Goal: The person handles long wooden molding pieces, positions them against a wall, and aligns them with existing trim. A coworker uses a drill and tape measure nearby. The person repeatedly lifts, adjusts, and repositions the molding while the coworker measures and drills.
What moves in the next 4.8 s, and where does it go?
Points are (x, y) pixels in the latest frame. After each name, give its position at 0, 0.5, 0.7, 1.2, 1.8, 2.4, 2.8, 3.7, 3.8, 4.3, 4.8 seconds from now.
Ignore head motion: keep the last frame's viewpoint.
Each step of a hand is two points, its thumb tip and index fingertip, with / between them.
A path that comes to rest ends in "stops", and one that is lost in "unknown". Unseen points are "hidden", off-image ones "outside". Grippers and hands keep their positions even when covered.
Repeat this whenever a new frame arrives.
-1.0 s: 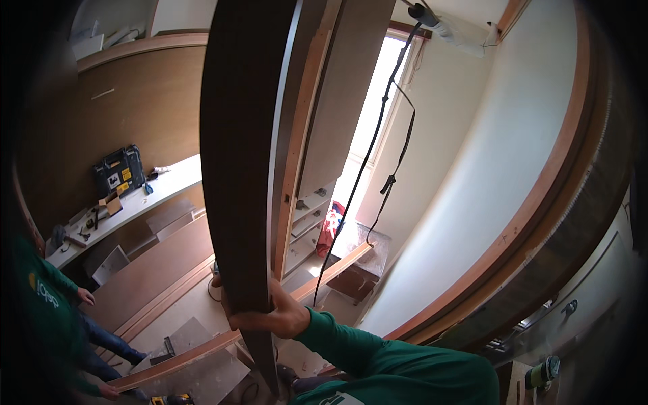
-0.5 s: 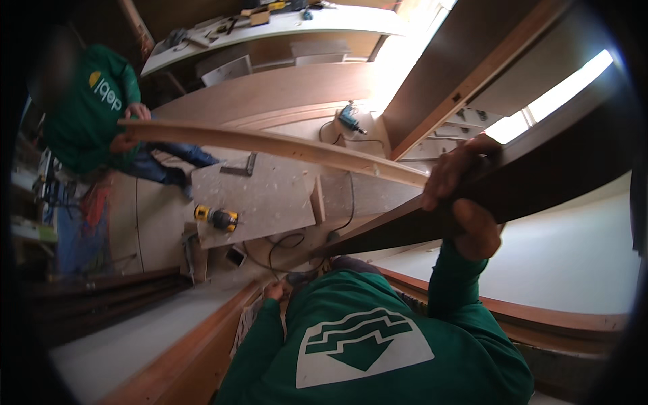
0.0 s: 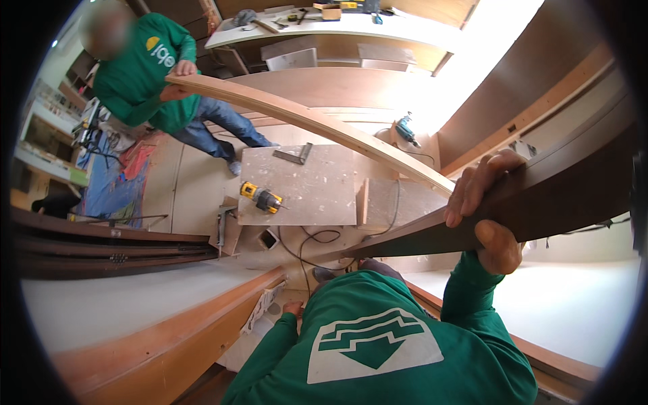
long dark brown wooden molding: (552, 192) (499, 89) (420, 20) (117, 79) (136, 149) (91, 248) (66, 245) (130, 271) (122, 270) hidden hidden
left hand: (303, 300)/(302, 303) (305, 296)/(303, 294) (292, 295)/(296, 302) (299, 302)/(302, 306) (320, 312)/(317, 317) (321, 322)/(317, 320) (300, 348)/(303, 347) (334, 360)/(338, 358) (333, 360)/(337, 357) (277, 329)/(280, 329) (272, 340)/(271, 338)
right hand: (484, 233)/(490, 147) (397, 199)/(398, 114) (340, 207)/(332, 122) (254, 241)/(236, 206) (247, 273)/(223, 238) (149, 293)/(133, 265) (115, 277)/(112, 239) unknown

